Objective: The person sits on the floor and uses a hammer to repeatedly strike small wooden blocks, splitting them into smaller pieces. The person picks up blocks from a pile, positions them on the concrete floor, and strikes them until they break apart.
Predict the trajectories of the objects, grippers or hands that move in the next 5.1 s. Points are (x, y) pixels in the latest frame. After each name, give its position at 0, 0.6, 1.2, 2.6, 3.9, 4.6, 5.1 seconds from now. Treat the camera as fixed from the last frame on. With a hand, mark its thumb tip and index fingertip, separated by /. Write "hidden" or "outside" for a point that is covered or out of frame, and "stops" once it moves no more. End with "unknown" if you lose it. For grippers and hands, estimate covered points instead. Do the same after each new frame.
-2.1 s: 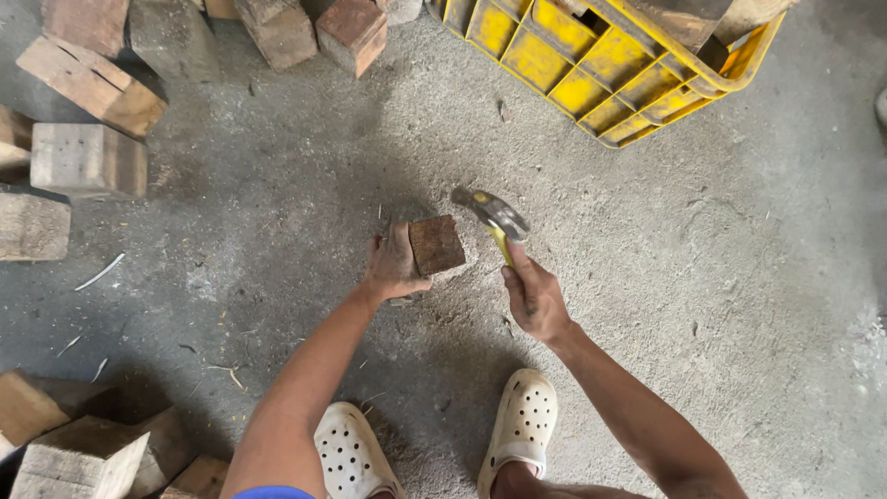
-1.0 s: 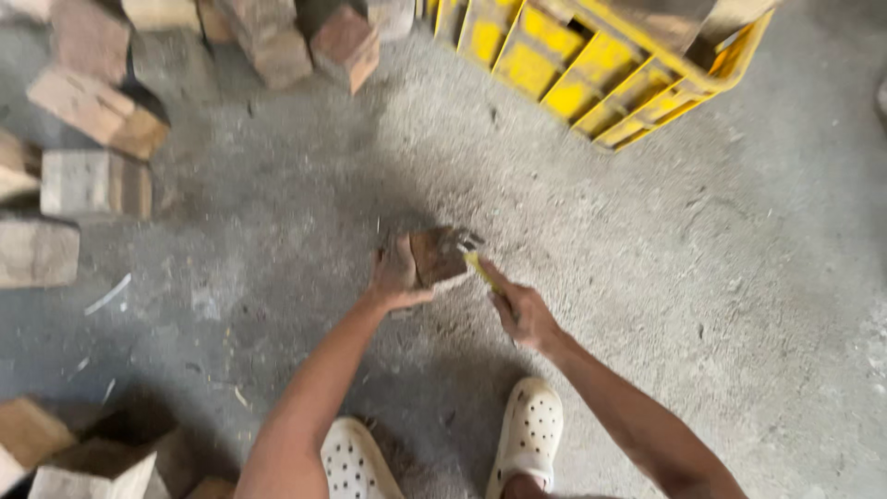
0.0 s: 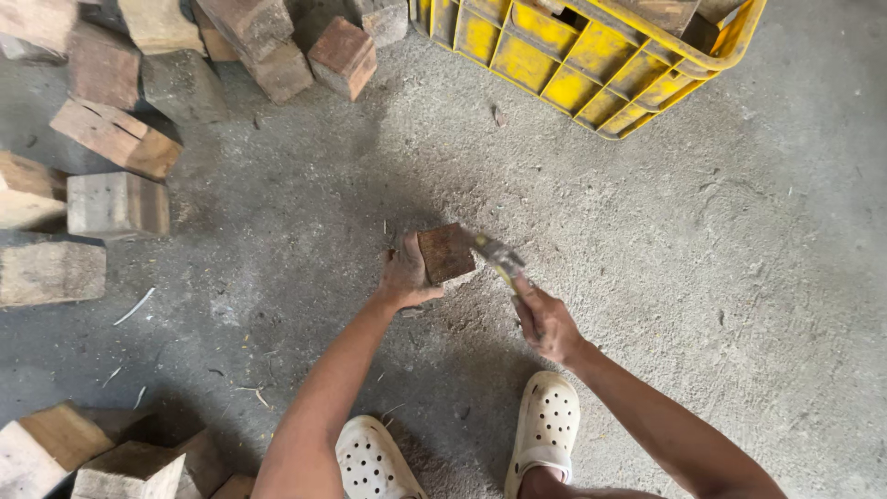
claw hammer with yellow and black handle: (509, 279) (528, 277) (524, 274) (494, 293) (498, 290) (473, 295) (481, 294)
reddish-brown wooden block: (445, 255) (454, 253) (457, 254) (460, 244) (451, 240) (446, 243) (443, 242)
right hand: (521, 296)/(508, 277) (532, 310)/(534, 284) (530, 301)/(528, 274) (502, 309)/(489, 286) (505, 314)/(495, 287) (488, 320)/(475, 294) (492, 318)/(480, 296)

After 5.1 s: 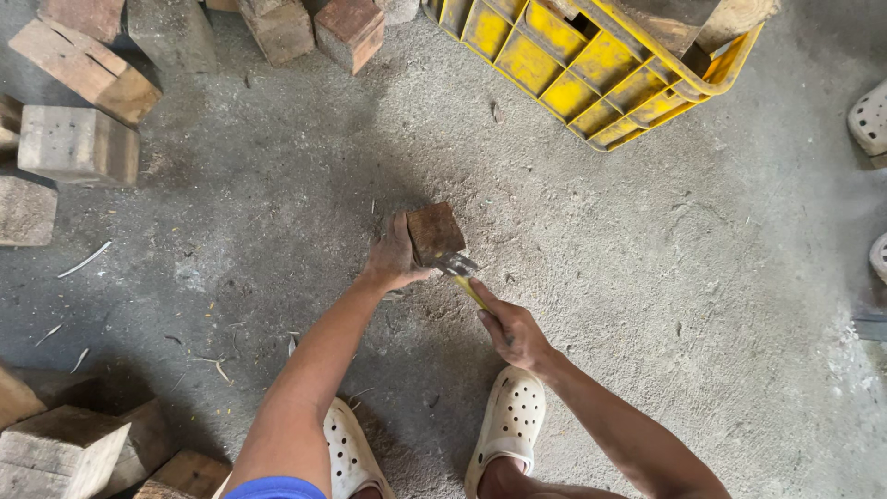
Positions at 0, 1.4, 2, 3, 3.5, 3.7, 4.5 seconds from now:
claw hammer with yellow and black handle: (470, 288) (490, 289) (489, 293) (499, 289) (498, 276) (501, 289) (499, 269)
right hand: (479, 313)/(469, 290) (493, 310)/(488, 285) (501, 322)/(499, 298) (499, 310)/(496, 282) (508, 300)/(505, 273) (500, 310)/(497, 284) (509, 298)/(506, 274)

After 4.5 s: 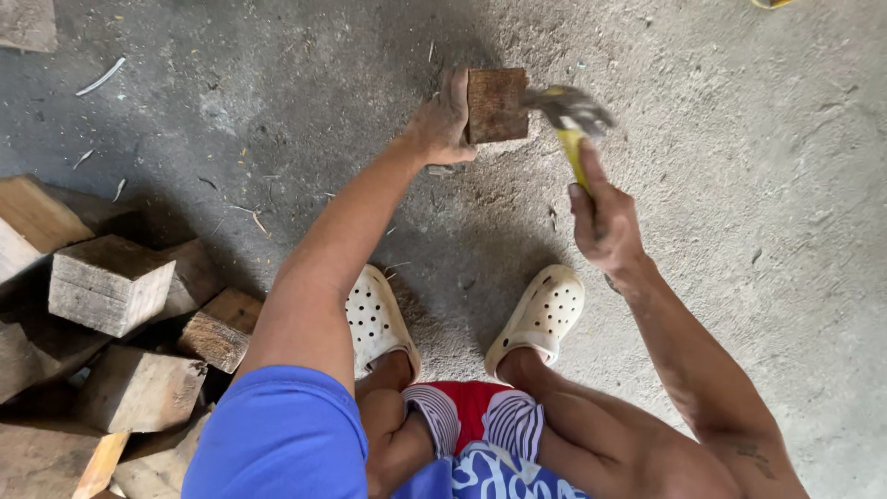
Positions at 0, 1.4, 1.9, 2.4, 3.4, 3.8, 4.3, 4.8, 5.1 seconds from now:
claw hammer with yellow and black handle: (577, 152) (536, 129) (511, 138) (564, 116) (596, 188) (572, 196) (633, 135) (599, 143) (591, 168)
left hand: (471, 158)/(460, 66) (476, 166)/(464, 73) (477, 161)/(459, 70) (476, 163)/(459, 70) (488, 173)/(499, 75) (469, 101)/(477, 58) (496, 153)/(463, 70) (496, 151)/(467, 71) (512, 138)/(475, 64)
right hand: (579, 192)/(585, 161) (537, 161)/(542, 133) (527, 168)/(519, 131) (554, 150)/(569, 132) (586, 198)/(609, 161) (564, 210)/(577, 173) (620, 168)/(650, 132) (577, 164)/(587, 128) (586, 177)/(609, 143)

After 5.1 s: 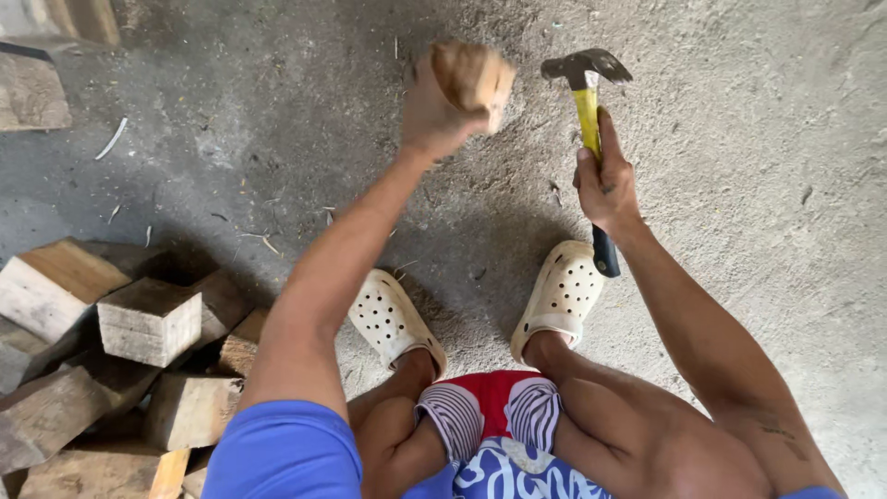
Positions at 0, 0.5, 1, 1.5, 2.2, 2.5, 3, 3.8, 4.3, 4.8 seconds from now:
claw hammer with yellow and black handle: (590, 139) (599, 170) (624, 147) (720, 220) (547, 124) (682, 61) (605, 108) (595, 186) (507, 137) (591, 92)
reddish-brown wooden block: (471, 83) (484, 69) (490, 83) (489, 82) (487, 79) (488, 70) (491, 87) (478, 84) (466, 88) (479, 74)
left hand: (500, 122)/(455, 52) (489, 134)/(425, 64) (497, 132)/(447, 68) (496, 131)/(450, 65) (497, 131)/(449, 63) (498, 130)/(449, 63) (497, 124)/(446, 58) (461, 144)/(411, 49) (459, 143)/(429, 63) (474, 124)/(432, 54)
right hand: (585, 150)/(606, 109) (590, 175)/(599, 151) (587, 156)/(595, 139) (661, 230)/(689, 180) (541, 141)/(543, 147) (609, 129)/(605, 127) (589, 128)/(586, 125) (582, 190)/(583, 184) (539, 147)/(528, 143) (592, 119)/(587, 137)

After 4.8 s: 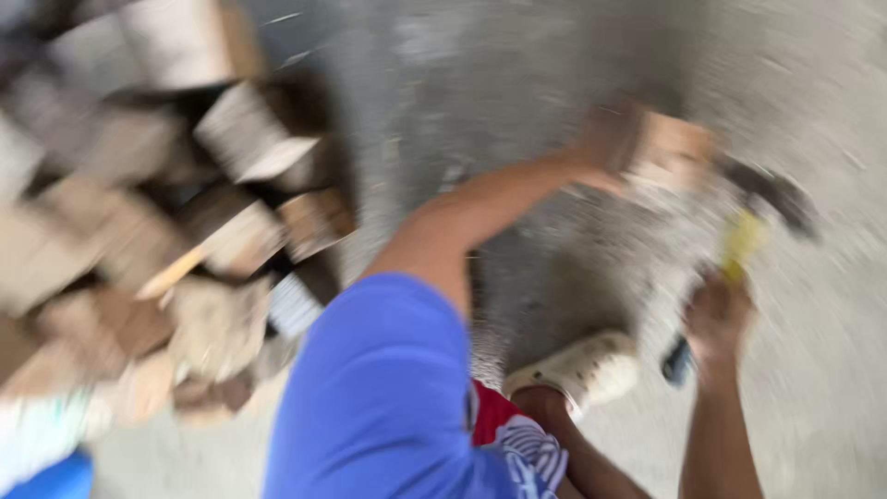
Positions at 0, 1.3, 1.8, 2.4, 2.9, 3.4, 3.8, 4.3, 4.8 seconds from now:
claw hammer with yellow and black handle: (739, 249) (505, 269) (521, 271) (532, 257) (575, 225) (594, 233) (610, 234) (610, 277) (575, 285)
reddish-brown wooden block: (672, 159) (185, 260) (191, 269) (168, 169) (142, 148) stops
weathered gray-tan wooden block: outside outside outside hidden hidden outside outside (662, 157) (649, 194)
left hand: (621, 187)/(646, 107) (255, 270)/(218, 225) (261, 269)/(162, 255) (283, 191)/(226, 158) (321, 134)/(298, 92) outside outside (665, 185)/(719, 144) (636, 226)/(745, 179)
right hand: (719, 268)/(702, 277) (503, 292)/(503, 265) (531, 290)/(523, 267) (536, 280)/(527, 251) (608, 321)/(616, 272) (636, 304)/(651, 274) (636, 307)/(654, 277) (600, 355)/(621, 329) (581, 301)/(568, 287)

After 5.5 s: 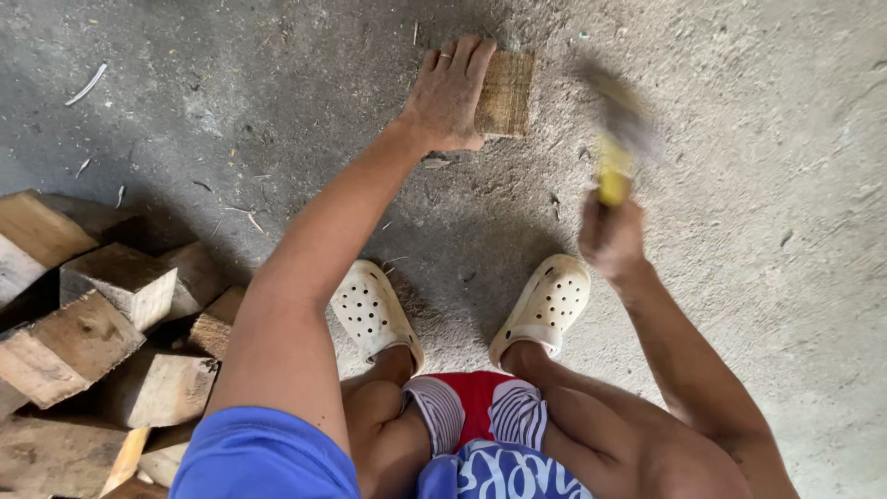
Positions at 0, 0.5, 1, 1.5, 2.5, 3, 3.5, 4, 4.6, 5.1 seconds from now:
claw hammer with yellow and black handle: (615, 173) (554, 227) (568, 249) stops
weathered gray-tan wooden block: (499, 94) (495, 91) (492, 99) (489, 102) (494, 86) (505, 129) (531, 131) (545, 115) (557, 114) (551, 109)
left hand: (473, 149)/(488, 44) (482, 147)/(473, 47) (478, 160)/(469, 61) (478, 159)/(469, 59) (449, 133)/(456, 42) (487, 168)/(498, 97) (499, 183)/(498, 90) (508, 170)/(506, 74) (511, 168)/(509, 77) (500, 168)/(516, 77)
right hand: (597, 198)/(616, 197) (550, 232)/(554, 243) (512, 73)/(517, 82) (537, 145)/(540, 152) (465, 95)/(463, 78) (485, 70)/(496, 42) (541, 144)/(548, 161) (569, 121)/(569, 116) (558, 106)/(551, 119) (567, 147)/(559, 153)

